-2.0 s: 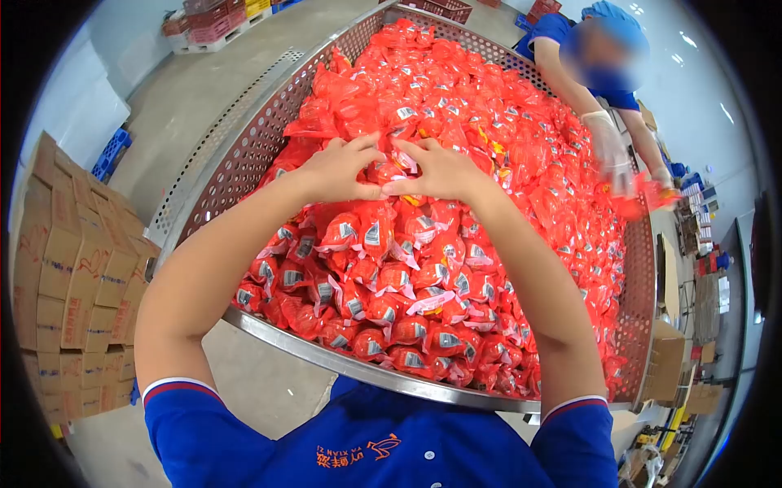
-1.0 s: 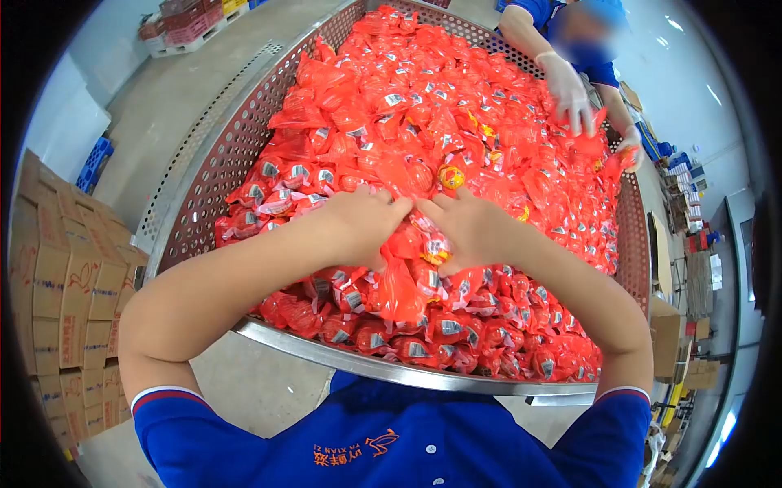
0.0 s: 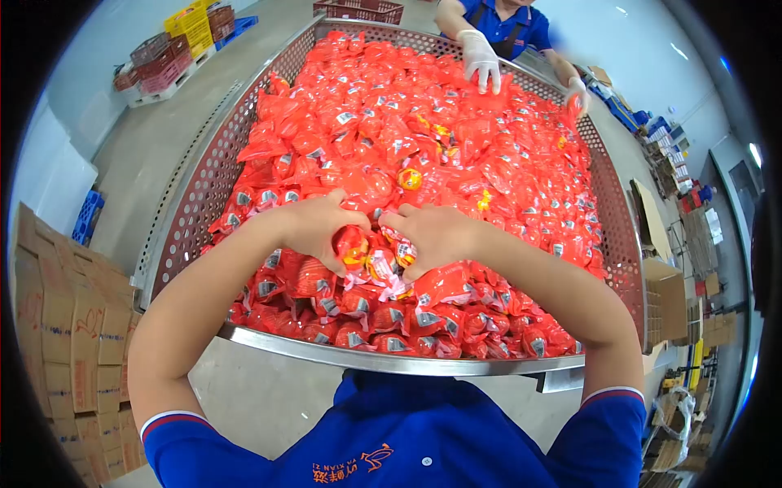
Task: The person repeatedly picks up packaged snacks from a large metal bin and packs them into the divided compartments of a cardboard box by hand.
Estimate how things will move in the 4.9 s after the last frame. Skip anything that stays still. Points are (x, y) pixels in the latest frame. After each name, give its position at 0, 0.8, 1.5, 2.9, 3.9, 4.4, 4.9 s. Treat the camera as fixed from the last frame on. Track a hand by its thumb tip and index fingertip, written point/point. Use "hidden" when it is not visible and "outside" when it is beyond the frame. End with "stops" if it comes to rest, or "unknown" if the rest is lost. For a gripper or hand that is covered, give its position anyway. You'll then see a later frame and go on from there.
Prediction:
bunch of red snack packets: (351, 248) (319, 158) (396, 178) (650, 296) hidden hidden hidden
bunch of red snack packets: (396, 249) (512, 185) (570, 186) (650, 313) hidden hidden hidden
left hand: (336, 279)/(367, 234) (334, 182)/(333, 152) (422, 123)/(433, 127) (659, 303)/(644, 285) (644, 354)/(648, 350) (641, 349)/(643, 345) (641, 344)/(643, 341)
right hand: (411, 289)/(387, 222) (487, 196)/(512, 149) (595, 205)/(569, 167) (659, 301)/(664, 297) (650, 347)/(654, 337) (644, 345)/(643, 340) (640, 317)/(645, 305)

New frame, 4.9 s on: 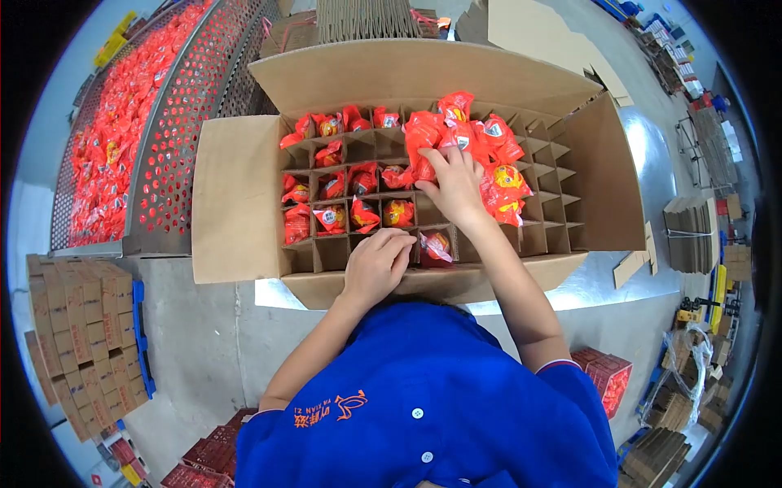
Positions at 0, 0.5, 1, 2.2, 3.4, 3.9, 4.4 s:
red snack packet: (423, 166) (426, 205) (434, 211) stops
red snack packet: (422, 128) (427, 132) (430, 128) (391, 149) stops
red snack packet: (456, 110) (456, 110) (456, 110) (456, 110) (421, 108) stops
red snack packet: (462, 140) (462, 140) (465, 140) (421, 137) hidden (423, 146) (423, 146)
red snack packet: (507, 182) (507, 182) (507, 182) (507, 182) (507, 182) (516, 189) (379, 128)
left hand: (407, 248)/(411, 239) (419, 156)/(420, 141) (419, 146)/(421, 116) (400, 148)/(389, 144) (431, 179)/(427, 155) (518, 198)/(514, 159) (384, 134)/(356, 121)
right hand: (427, 184)/(426, 154) (441, 218)/(429, 196) (462, 140)/(469, 125) (418, 154)/(428, 151) (404, 128)/(413, 122) (502, 133)/(506, 112) (512, 162)/(522, 151)

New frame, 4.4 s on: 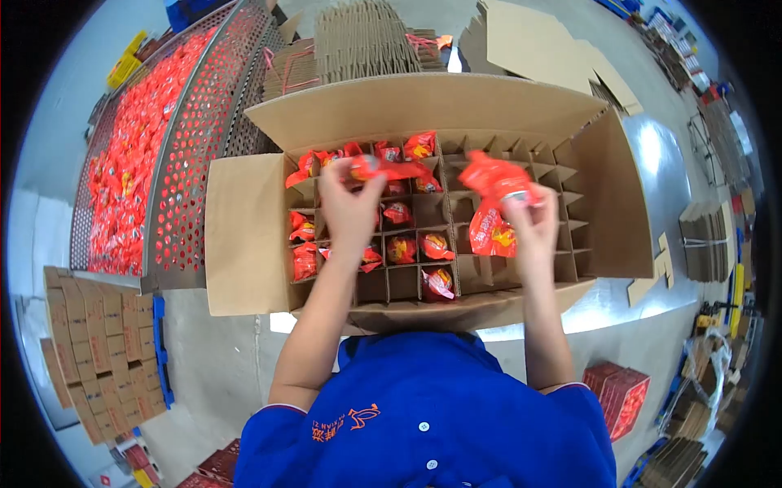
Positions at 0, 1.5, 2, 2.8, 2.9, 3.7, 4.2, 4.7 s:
red snack packet: (499, 181) (431, 211) (431, 211) hidden hidden hidden hidden hidden
red snack packet: (376, 168) (362, 187) (362, 187) hidden hidden hidden hidden hidden
red snack packet: (494, 232) (485, 223) (294, 193) hidden hidden hidden hidden hidden
left hand: (381, 175)/(353, 163) (334, 270)/(331, 262) (315, 270)/(311, 263) (309, 332)/(307, 325) (293, 348)/(290, 341) (110, 241)/(105, 222) (110, 194)/(108, 168) (122, 202)/(120, 178)
right hand: (509, 200)/(521, 186) (478, 240)/(498, 212) (297, 202)/(286, 181) (289, 253)/(282, 241) (274, 276)/(264, 264) (127, 216)/(119, 190) (114, 166)/(114, 150) (125, 188)/(129, 175)

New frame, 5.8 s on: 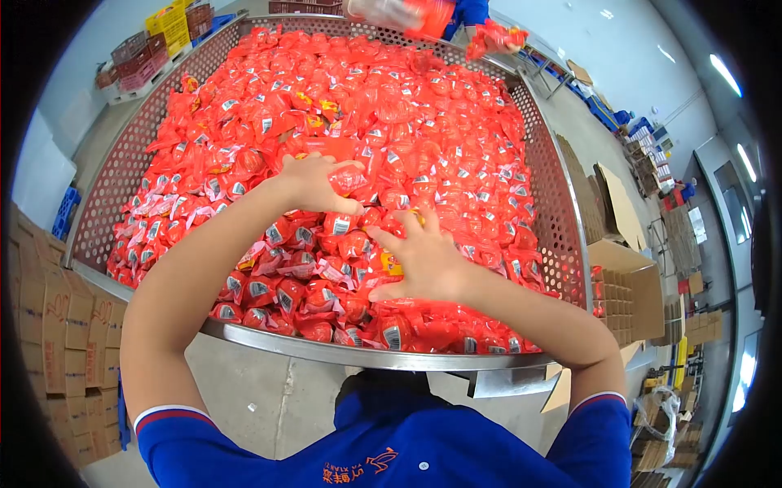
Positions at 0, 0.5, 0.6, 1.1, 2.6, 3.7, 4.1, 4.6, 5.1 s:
bunch of red snack packets: hidden hidden hidden (351, 216) (661, 318) (590, 308) hidden hidden hidden
bunch of red snack packets: (389, 261) (403, 227) (411, 200) (401, 207) (638, 298) (596, 301) hidden hidden hidden
red snack packet: hidden hidden hidden hidden hidden (580, 309) (580, 344) (573, 345) (567, 346)
red snack packet: hidden hidden hidden hidden hidden (607, 324) (611, 339) (600, 344) (593, 346)
left hand: (355, 220)/(355, 167) (347, 255)/(363, 175) (341, 263)/(366, 179) (344, 251)/(371, 195) (651, 333)/(667, 308) (588, 322)/(587, 315) (591, 353)/(588, 351) (586, 349)/(581, 347) (580, 354)/(576, 349)
right hand: (371, 299)/(374, 226) (390, 254)/(396, 207) (391, 226)/(406, 187) (390, 243)/(398, 189) (635, 300)/(646, 276) (611, 322)/(615, 306) (610, 344)/(621, 330) (602, 352)/(608, 341) (596, 351)/(599, 345)

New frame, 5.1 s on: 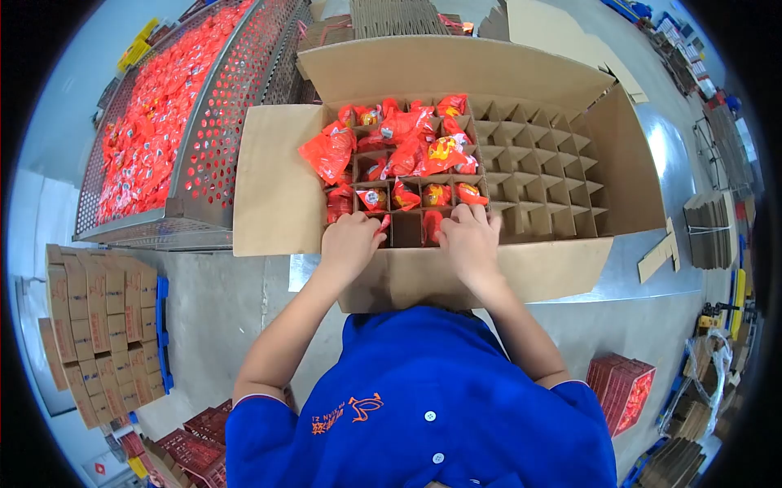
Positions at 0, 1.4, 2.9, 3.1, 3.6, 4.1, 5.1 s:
red snack packet: (444, 151) (444, 151) (406, 234) (401, 233) (411, 232) (411, 232) hidden
red snack packet: (406, 157) (406, 157) (345, 238) (344, 234) (342, 238) hidden hidden
red snack packet: (329, 151) (329, 151) (329, 151) (329, 151) (343, 130) (486, 94) (456, 105)
red snack packet: (404, 126) (404, 126) (404, 126) (404, 126) (400, 128) (523, 105) hidden
left hand: (378, 234)/(370, 226) (355, 237)/(356, 222) (345, 240)/(336, 220) (349, 235)/(339, 220) (357, 157)/(339, 132) (488, 101)/(477, 77) (491, 131)/(484, 105)
right hand: (442, 236)/(445, 223) (371, 232)/(374, 229) (410, 234)/(409, 225) (398, 230)/(408, 227) (394, 146)/(404, 115) (515, 107)/(533, 96) (492, 126)/(499, 110)

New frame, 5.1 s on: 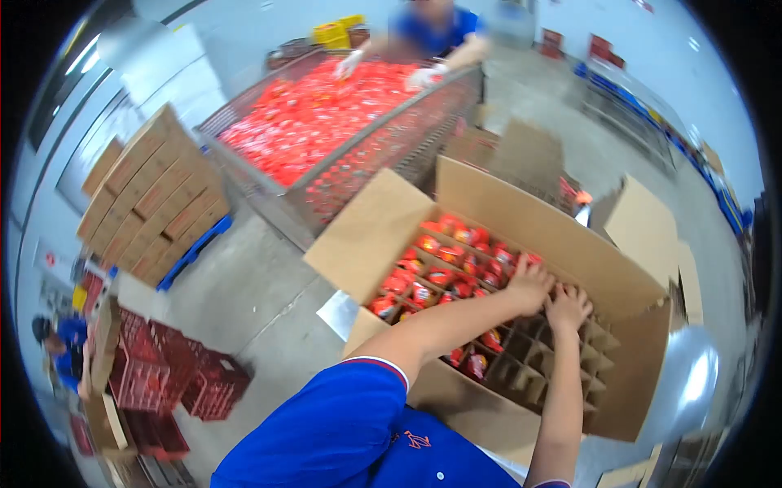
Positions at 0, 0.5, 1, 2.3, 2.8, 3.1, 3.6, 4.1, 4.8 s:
left hand: (542, 299)/(550, 275) (347, 364)/(358, 359) (232, 298)/(237, 294) (256, 121)/(268, 105) (270, 105)/(274, 96) (259, 131)/(270, 123) (264, 132)/(273, 126) (248, 134)/(264, 124) (252, 135)/(263, 128)
right hand: (545, 296)/(560, 285) (361, 281)/(359, 265) (249, 201)/(239, 189) (256, 138)/(265, 124) (265, 120)/(286, 118) (254, 130)/(272, 126) (251, 133)/(275, 129) (253, 137)/(264, 121) (250, 137)/(264, 133)

